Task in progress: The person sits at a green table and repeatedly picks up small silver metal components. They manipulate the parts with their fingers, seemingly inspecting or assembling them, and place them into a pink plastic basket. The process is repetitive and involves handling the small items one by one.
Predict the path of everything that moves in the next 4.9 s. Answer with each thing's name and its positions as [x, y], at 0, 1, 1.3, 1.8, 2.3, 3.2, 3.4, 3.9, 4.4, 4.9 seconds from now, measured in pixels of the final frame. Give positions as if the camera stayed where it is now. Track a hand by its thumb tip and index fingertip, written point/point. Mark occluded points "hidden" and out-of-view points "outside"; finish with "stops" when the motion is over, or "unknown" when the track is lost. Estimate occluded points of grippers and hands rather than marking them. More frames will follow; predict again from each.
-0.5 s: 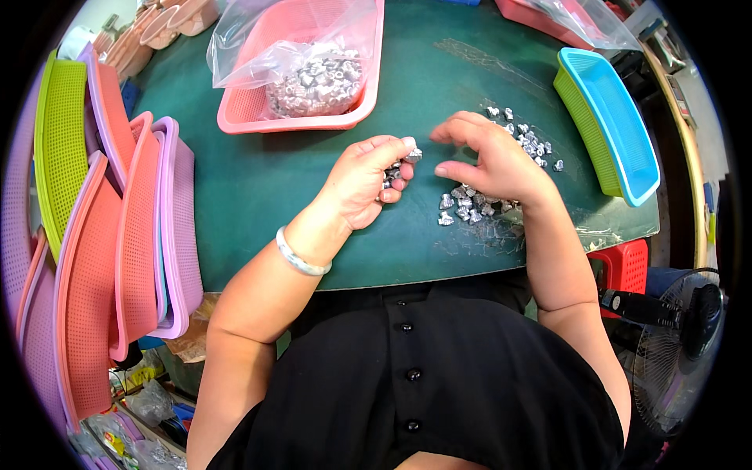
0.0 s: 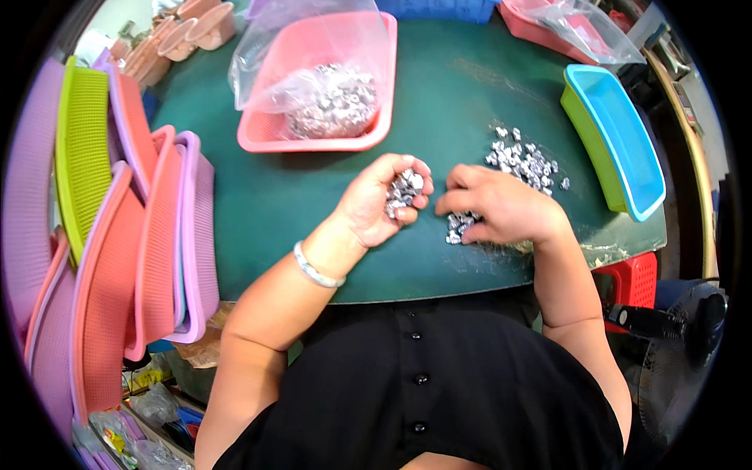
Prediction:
handful of small silver metal parts: [461, 224] [462, 185] [462, 173] [462, 172] [459, 178] [462, 166] [461, 166] [462, 166] [460, 168] [463, 179]
small silver metal part: hidden hidden hidden [443, 154] [435, 167] [435, 169] [434, 169] [431, 170] [421, 171] [413, 184]
left hand: [408, 158]/[422, 173] [335, 29]/[326, 18] [402, 129]/[405, 117] [432, 162]/[430, 136] [427, 172]/[434, 157] [429, 179]/[436, 160] [428, 179]/[436, 159] [425, 176]/[428, 154] [407, 161]/[418, 158] [428, 172]/[427, 180]
right hand: [470, 239]/[448, 211] [462, 223]/[443, 213] [459, 189]/[454, 173] [453, 154]/[443, 144] [448, 175]/[435, 145] [444, 177]/[443, 156] [444, 180]/[443, 156] [444, 180]/[443, 157] [450, 179]/[440, 154] [442, 185]/[440, 146]

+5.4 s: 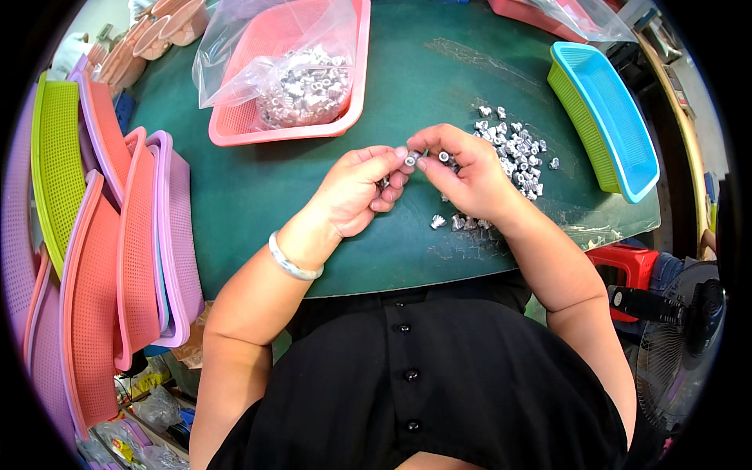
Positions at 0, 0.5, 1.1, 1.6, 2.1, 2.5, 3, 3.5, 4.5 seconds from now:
handful of small silver metal parts: [448, 160] [444, 158] [443, 160] [445, 158] [450, 150] [450, 156] [451, 106] [451, 66] [434, 154]
left hand: [401, 149]/[405, 168] [399, 142]/[407, 174] [395, 143]/[407, 173] [396, 148]/[414, 171] [405, 157]/[421, 171] [401, 158]/[416, 169] [408, 156]/[421, 174] [403, 153]/[417, 164] [388, 139]/[396, 146]
right hand: [423, 165]/[417, 144] [420, 163]/[412, 156] [419, 167]/[410, 155] [420, 162]/[414, 156] [426, 153]/[420, 156] [423, 162]/[415, 149] outside [443, 64]/[427, 44] [417, 156]/[405, 102]

